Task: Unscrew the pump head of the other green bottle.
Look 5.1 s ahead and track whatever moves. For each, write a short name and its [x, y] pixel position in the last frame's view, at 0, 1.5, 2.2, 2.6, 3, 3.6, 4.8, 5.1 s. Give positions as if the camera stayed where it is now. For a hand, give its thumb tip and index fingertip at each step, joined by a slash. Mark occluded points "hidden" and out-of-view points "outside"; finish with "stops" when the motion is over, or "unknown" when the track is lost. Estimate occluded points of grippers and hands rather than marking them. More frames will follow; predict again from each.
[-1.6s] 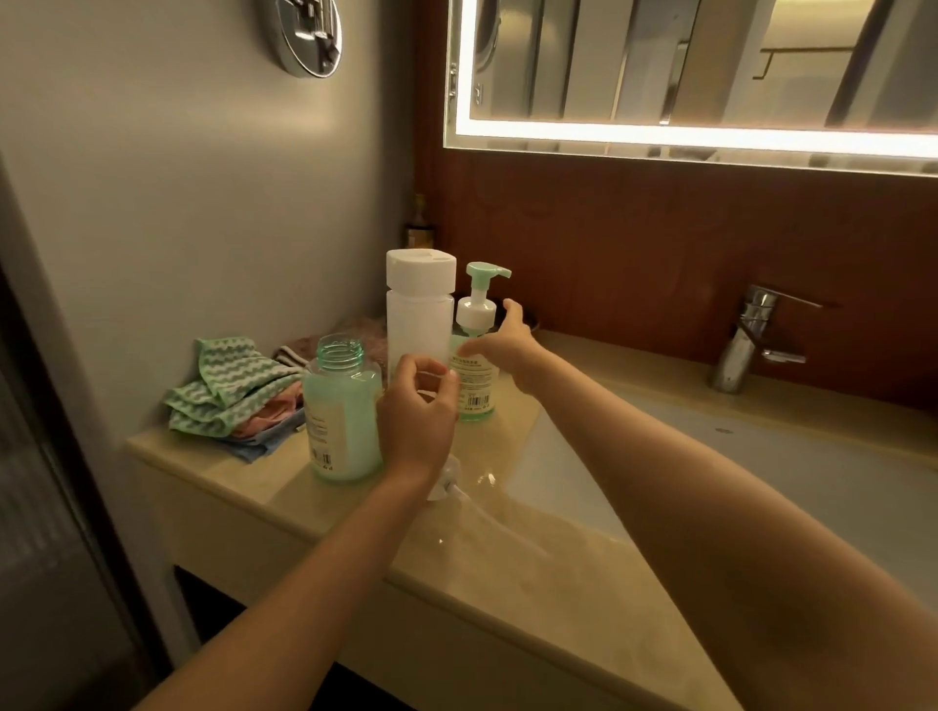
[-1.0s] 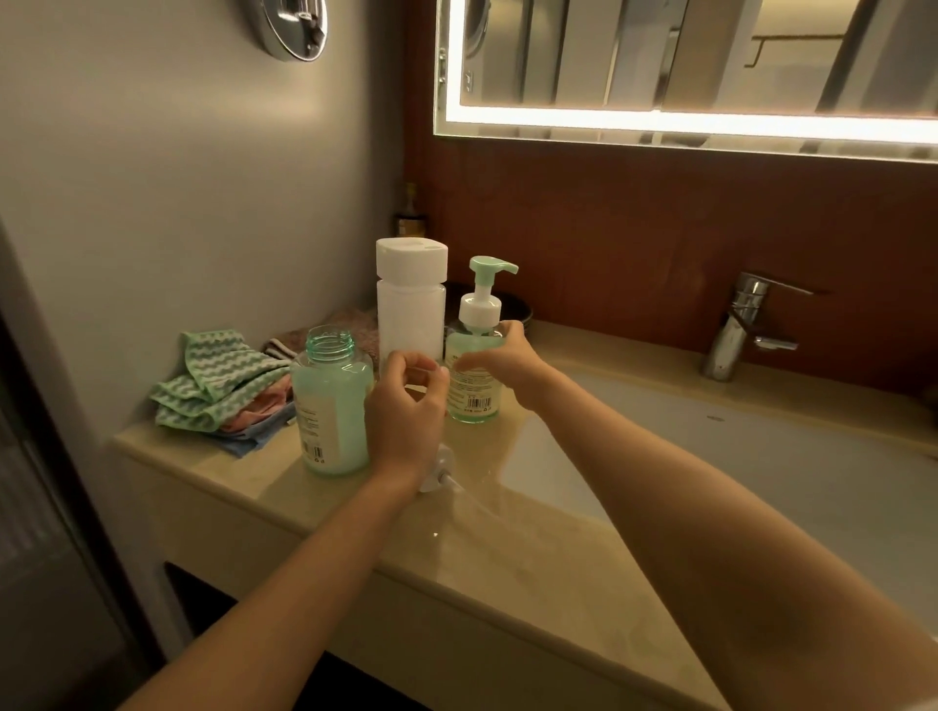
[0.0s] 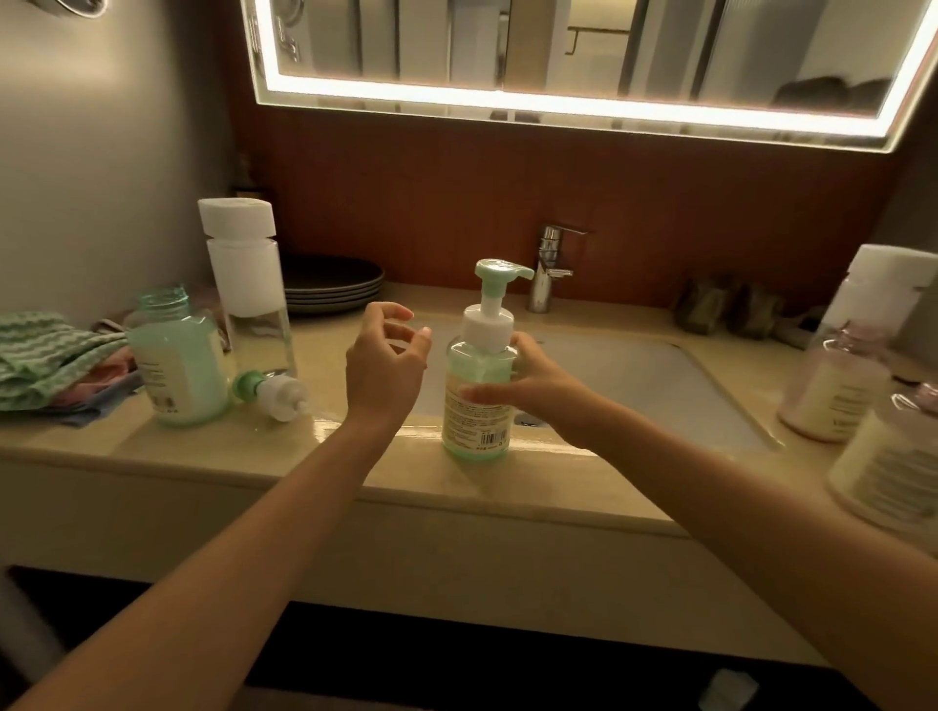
left hand: [425, 319]/[411, 310] [520, 392]/[467, 331] [518, 396]/[465, 330] stops
right hand: [462, 395]/[483, 342] [466, 301]/[499, 270] [477, 309]/[483, 277] [473, 311]/[483, 279] [468, 313]/[492, 280] [473, 313]/[491, 288] [451, 318]/[490, 297] [457, 322]/[485, 275]

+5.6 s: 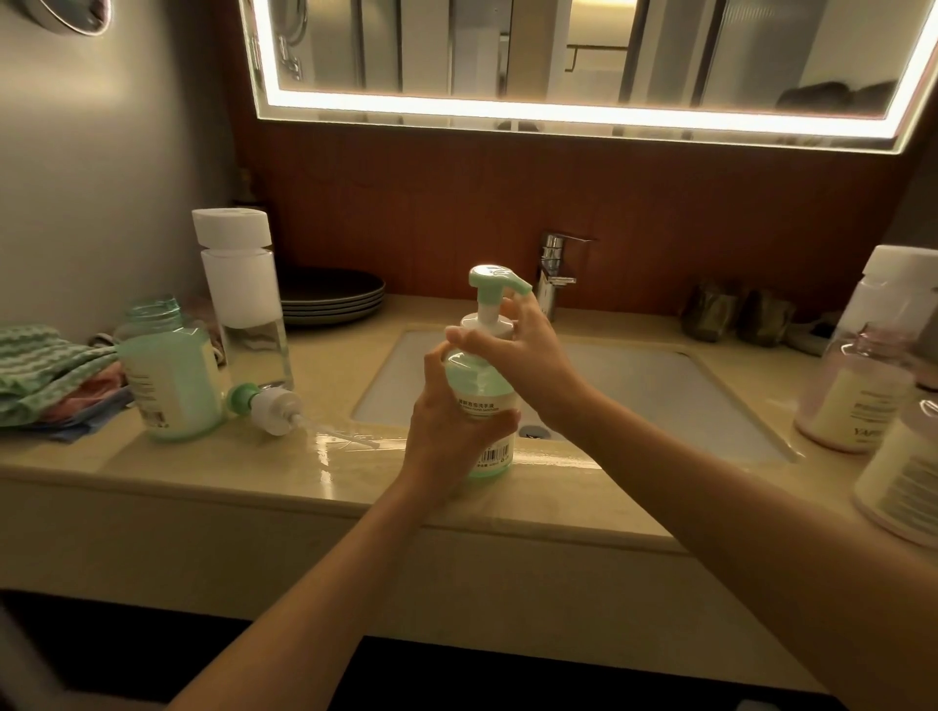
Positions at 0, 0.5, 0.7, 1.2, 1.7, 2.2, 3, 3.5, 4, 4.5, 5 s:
small green labeled bottle: [482, 413] [483, 414] [483, 413] [482, 414] [482, 415] [482, 414] [482, 415] [483, 415] [449, 373] [367, 332] [330, 324]
green and white pump head: [488, 308] [489, 309] [490, 308] [486, 309] [484, 310] [486, 310] [489, 308] [487, 309] [501, 215] [493, 231] [400, 296]
left hand: [518, 413]/[465, 342] [519, 414]/[464, 343] [518, 414]/[465, 342] [517, 415]/[464, 346] [516, 417]/[465, 347] [516, 417]/[466, 346] [519, 417]/[467, 345] [519, 416]/[466, 346] [483, 374]/[435, 307] [400, 325]/[353, 274] [358, 315]/[307, 277]
right hand: [446, 329]/[482, 284] [447, 331]/[485, 286] [459, 330]/[489, 294] [457, 337]/[482, 295] [457, 341]/[474, 294] [458, 339]/[469, 288] [458, 332]/[486, 298] [456, 335]/[486, 298] [470, 238]/[488, 222] [470, 235]/[479, 237] [380, 304]/[394, 314]

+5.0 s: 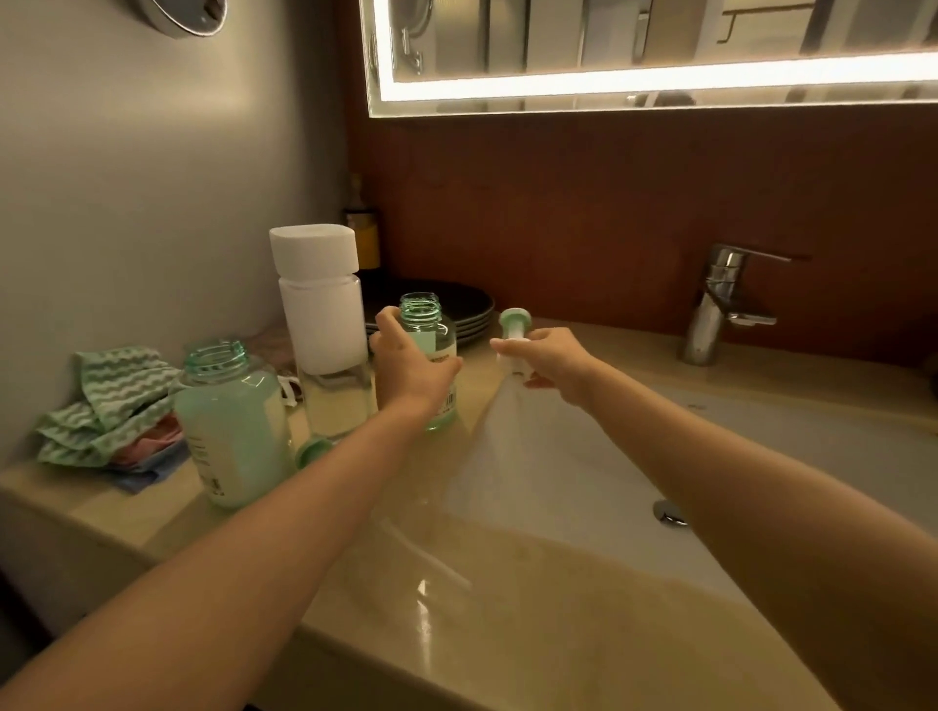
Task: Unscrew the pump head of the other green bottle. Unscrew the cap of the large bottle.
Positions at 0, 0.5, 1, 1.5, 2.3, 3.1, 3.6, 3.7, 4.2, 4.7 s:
green and white pump head: [514, 337] [475, 366] [466, 367] stops
large clear and white bottle: [330, 367] [330, 367] [330, 367] [330, 367] [325, 369] [404, 345] [649, 507] [669, 531] [691, 565] [692, 556]
white square cap: [314, 251] [314, 251] [314, 251] [314, 251] [315, 250] [402, 167] [677, 299] [708, 318] [747, 353] [754, 359]
left hand: [460, 355]/[403, 306] [455, 347]/[394, 283] [457, 343]/[387, 270] [383, 313]/[357, 300] [131, 267]/[98, 252] [252, 241]/[220, 220] [525, 351]/[504, 323] [548, 364]/[525, 337] [599, 406]/[572, 385] [806, 517]/[663, 373]
right hand: [487, 340]/[504, 351] [473, 385]/[484, 351] [491, 327]/[490, 300] [421, 242]/[448, 226] [286, 323]/[347, 286] [353, 265]/[431, 212] [611, 418]/[683, 335] [634, 441]/[708, 358] [670, 479]/[732, 378] [716, 311]/[751, 218]

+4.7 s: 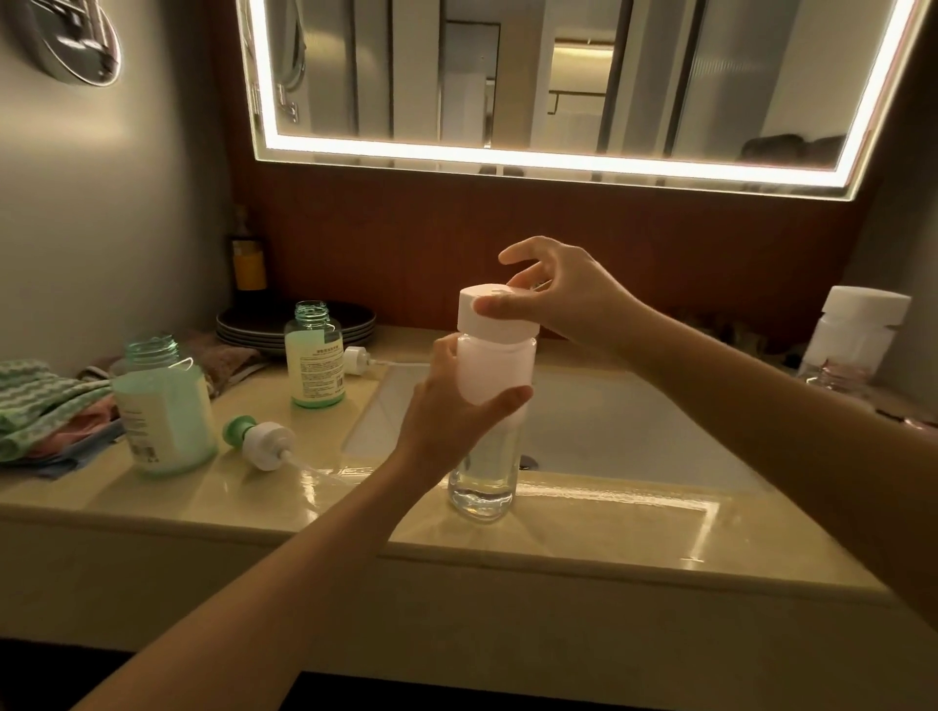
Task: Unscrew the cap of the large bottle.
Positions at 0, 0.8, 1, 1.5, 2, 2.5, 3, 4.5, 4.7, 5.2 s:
right hand: [472, 287]/[495, 247] [465, 303]/[458, 262] [451, 292]/[467, 254] [454, 305]/[455, 266] [438, 285]/[469, 286] [446, 303]/[463, 273] [443, 282]/[474, 267] [448, 306]/[461, 265] [456, 313]/[448, 260] [465, 307]/[452, 264]

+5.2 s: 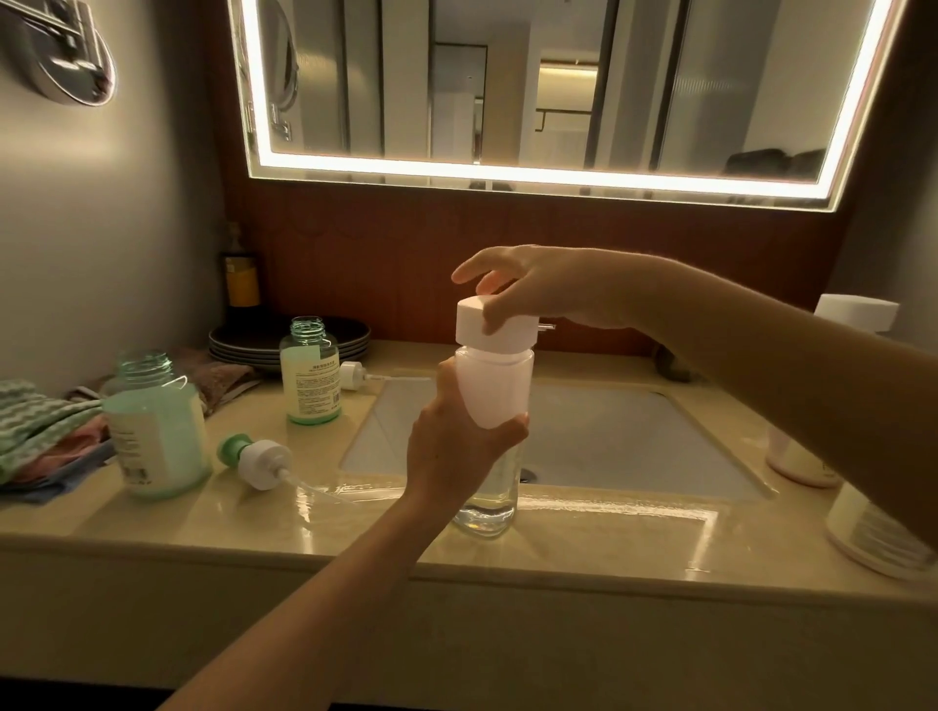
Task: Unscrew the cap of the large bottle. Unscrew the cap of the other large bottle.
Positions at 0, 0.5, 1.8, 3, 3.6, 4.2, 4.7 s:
large clear and white bottle: [491, 440] [490, 442] [387, 421] [374, 428] stops
white square cap: [497, 323] [500, 321] [456, 499] [467, 500] stops
large clear pinkish-white bottle: hidden hidden [830, 363] [830, 363] [829, 372] [807, 326] [746, 325]
white square cap: [856, 312] [856, 312] [856, 312] [856, 312] [847, 316] [820, 251] [768, 225]
left hand: [529, 410]/[462, 352] [529, 411]/[463, 352] [430, 401]/[350, 345] [743, 368]/[718, 360] [857, 280]/[844, 282] [833, 218]/[823, 237] [779, 184]/[768, 200]
right hand: [465, 319]/[450, 278] [453, 317]/[453, 266] [436, 512]/[425, 458] [854, 268]/[855, 270] [806, 350]/[824, 337] [785, 293]/[812, 272] [725, 271]/[758, 251]

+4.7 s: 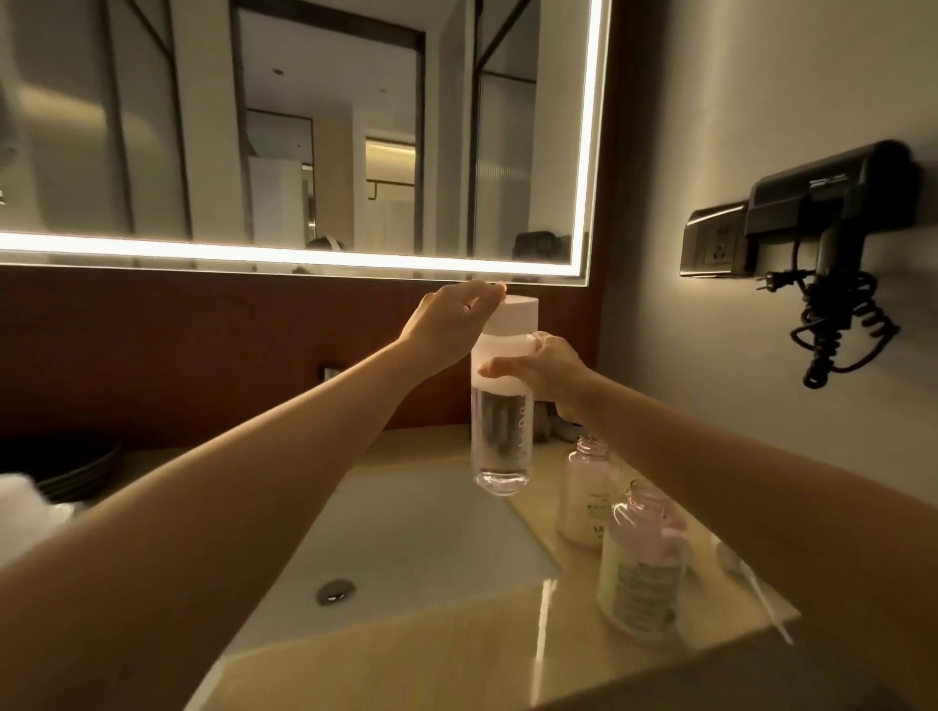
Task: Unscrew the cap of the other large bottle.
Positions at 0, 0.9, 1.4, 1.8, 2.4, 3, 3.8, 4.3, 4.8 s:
large clear pinkish-white bottle: [503, 412] [461, 591] [463, 597] [469, 583] stops
white square cap: [509, 315] [468, 451] stops
left hand: [501, 283]/[503, 293] [456, 403]/[469, 413] [464, 571]/[448, 487] [503, 576]/[461, 496] [508, 573]/[455, 495] stops
right hand: [477, 361]/[509, 337] [432, 526]/[451, 481] [459, 423]/[491, 382] [436, 456]/[458, 393] [424, 462]/[446, 413] [428, 466]/[431, 386] [412, 447]/[441, 415] [427, 440]/[431, 385] [415, 448]/[452, 408]

